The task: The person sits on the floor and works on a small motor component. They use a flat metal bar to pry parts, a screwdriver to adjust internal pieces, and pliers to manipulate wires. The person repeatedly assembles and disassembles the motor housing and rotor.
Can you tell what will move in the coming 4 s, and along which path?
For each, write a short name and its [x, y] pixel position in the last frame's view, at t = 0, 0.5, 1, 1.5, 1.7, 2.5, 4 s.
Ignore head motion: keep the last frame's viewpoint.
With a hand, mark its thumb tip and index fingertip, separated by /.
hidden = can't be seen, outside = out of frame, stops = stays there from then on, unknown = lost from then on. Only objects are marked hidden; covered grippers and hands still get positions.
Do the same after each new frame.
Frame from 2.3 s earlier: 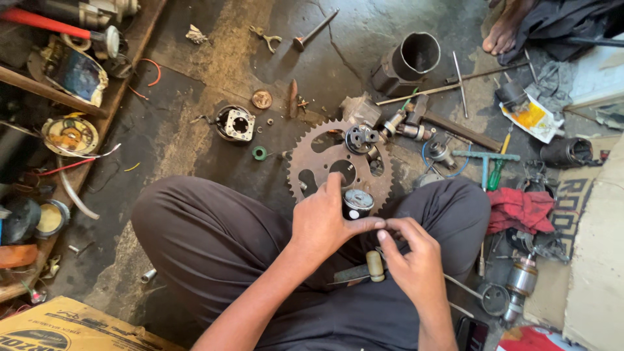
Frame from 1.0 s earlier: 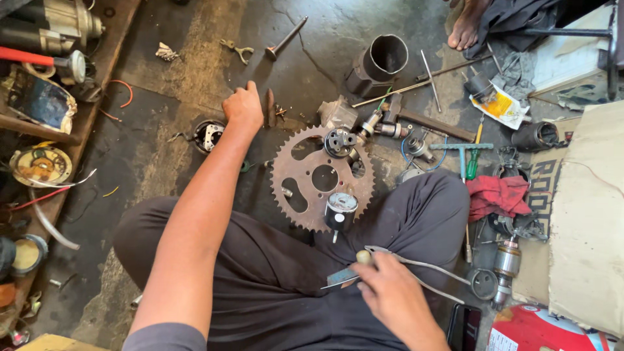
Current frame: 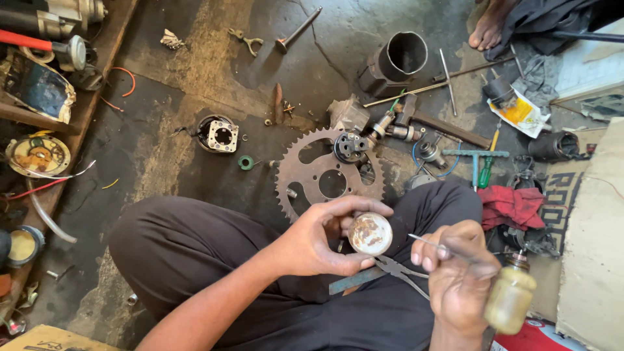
small round tin with red rim: [371, 234] [370, 242] [369, 246] [370, 246] [364, 236] [306, 185] [304, 184]
screwdriver with stubby yellowish handle: [505, 292] [464, 270] [459, 271] [461, 270] [481, 271] [463, 206] [393, 276]
left hand: [367, 266]/[386, 214] [364, 273]/[392, 224] [366, 275]/[394, 229] [366, 275]/[395, 228] [360, 265]/[381, 215] [340, 203]/[340, 166] [388, 286]/[401, 270]
right hand: [482, 266]/[451, 246] [414, 247]/[406, 237] [409, 250]/[396, 242] [411, 250]/[398, 243] [432, 254]/[418, 244] [446, 228]/[427, 217] [424, 294]/[416, 276]

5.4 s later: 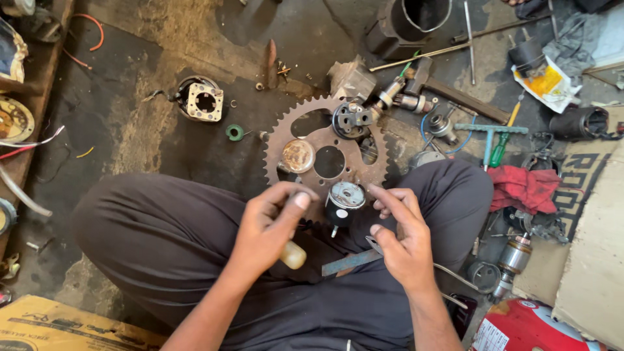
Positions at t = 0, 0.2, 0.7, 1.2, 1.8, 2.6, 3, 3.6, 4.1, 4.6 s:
screwdriver with stubby yellowish handle: [292, 251] [303, 257] [306, 257] [306, 229] [312, 222] [313, 222] [313, 221] [313, 218] [310, 225] [295, 250]
left hand: [306, 197]/[315, 197] [324, 211]/[326, 199] [332, 219]/[332, 195] [339, 223]/[332, 195] [345, 230]/[328, 194] [345, 230]/[328, 193] [345, 230]/[328, 193] [344, 229]/[327, 192] [343, 225]/[328, 188] [330, 210]/[318, 183]
right hand: [375, 232]/[370, 192] [373, 231]/[365, 190] [381, 222]/[367, 188] [381, 219]/[366, 185] [390, 215]/[372, 192] [388, 209]/[374, 191] [383, 208]/[371, 189] [381, 208]/[371, 188] [378, 204]/[373, 181] [412, 195]/[415, 177]

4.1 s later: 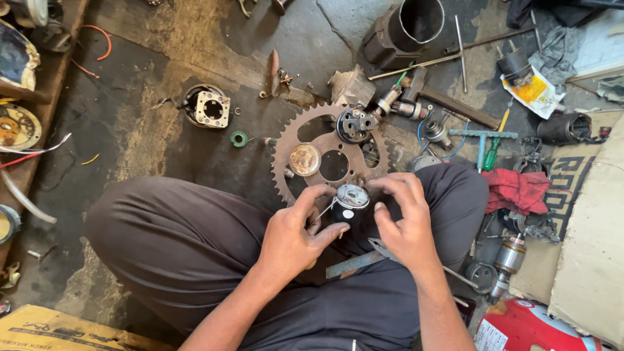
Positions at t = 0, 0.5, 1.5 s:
screwdriver with stubby yellowish handle: [313, 229] [300, 253] hidden
left hand: [345, 229]/[330, 192] [333, 214]/[321, 188] [285, 23]/outside
right hand: [378, 207]/[373, 186] [410, 198]/[412, 181] [471, 206]/[471, 211]

